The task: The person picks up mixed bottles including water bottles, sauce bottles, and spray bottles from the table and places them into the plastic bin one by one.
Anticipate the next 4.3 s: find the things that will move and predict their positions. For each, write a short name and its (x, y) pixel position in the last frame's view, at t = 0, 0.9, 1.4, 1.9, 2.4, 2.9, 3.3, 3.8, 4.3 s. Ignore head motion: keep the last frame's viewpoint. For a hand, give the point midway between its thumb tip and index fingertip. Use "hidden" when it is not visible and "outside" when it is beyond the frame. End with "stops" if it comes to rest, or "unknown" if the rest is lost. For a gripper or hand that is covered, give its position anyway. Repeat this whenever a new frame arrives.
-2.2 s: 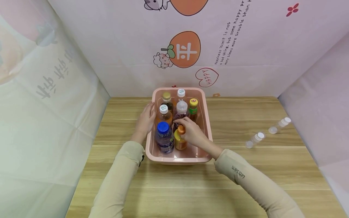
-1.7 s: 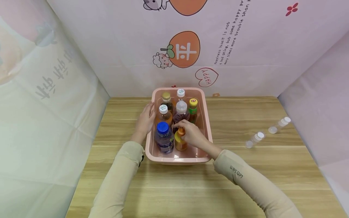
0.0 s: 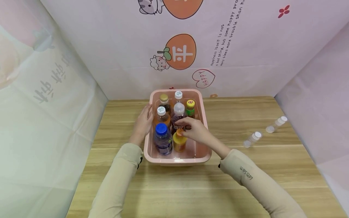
right hand: (181, 128) (230, 97) (266, 94) (288, 100) (289, 111) (288, 117) (287, 116) (286, 117) (290, 119)

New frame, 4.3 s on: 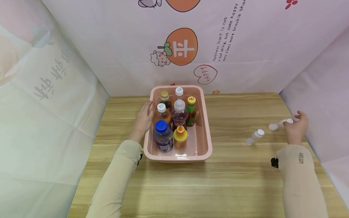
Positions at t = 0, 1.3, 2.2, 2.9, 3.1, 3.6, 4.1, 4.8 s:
small clear spray bottle with white top: (281, 125) (272, 97) (240, 94) (212, 103) (206, 105) (196, 114) (194, 121) (192, 126)
right hand: (295, 117) (290, 83) (255, 76) (221, 85) (214, 88) (201, 99) (197, 108) (194, 113)

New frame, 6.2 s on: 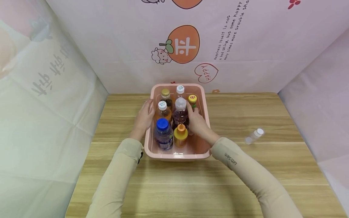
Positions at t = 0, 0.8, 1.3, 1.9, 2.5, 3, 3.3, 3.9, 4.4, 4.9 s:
right hand: (192, 113) (192, 113) (193, 113) (197, 109) (210, 98) (233, 97) (246, 101) (262, 113) (264, 120) (263, 124)

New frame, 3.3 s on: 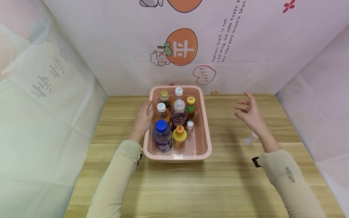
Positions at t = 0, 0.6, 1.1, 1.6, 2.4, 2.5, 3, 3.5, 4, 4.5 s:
small clear spray bottle with white top: (251, 138) (251, 138) (251, 138) (252, 137) (250, 136) (249, 134) (247, 124) (245, 115) (232, 110) (218, 110)
right hand: (243, 102) (260, 114) (261, 121) (260, 125) (262, 123) (262, 122) (261, 111) (260, 98) (246, 92) (229, 92)

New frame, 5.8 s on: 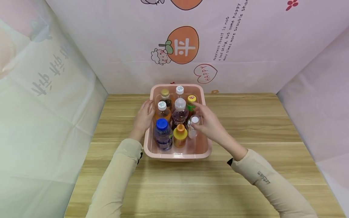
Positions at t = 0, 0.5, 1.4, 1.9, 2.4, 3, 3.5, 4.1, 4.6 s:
small clear spray bottle with white top: (194, 128) (192, 130) (191, 132) (190, 134) (190, 137) (190, 140) stops
right hand: (195, 114) (194, 118) (193, 123) (191, 128) (190, 129) stops

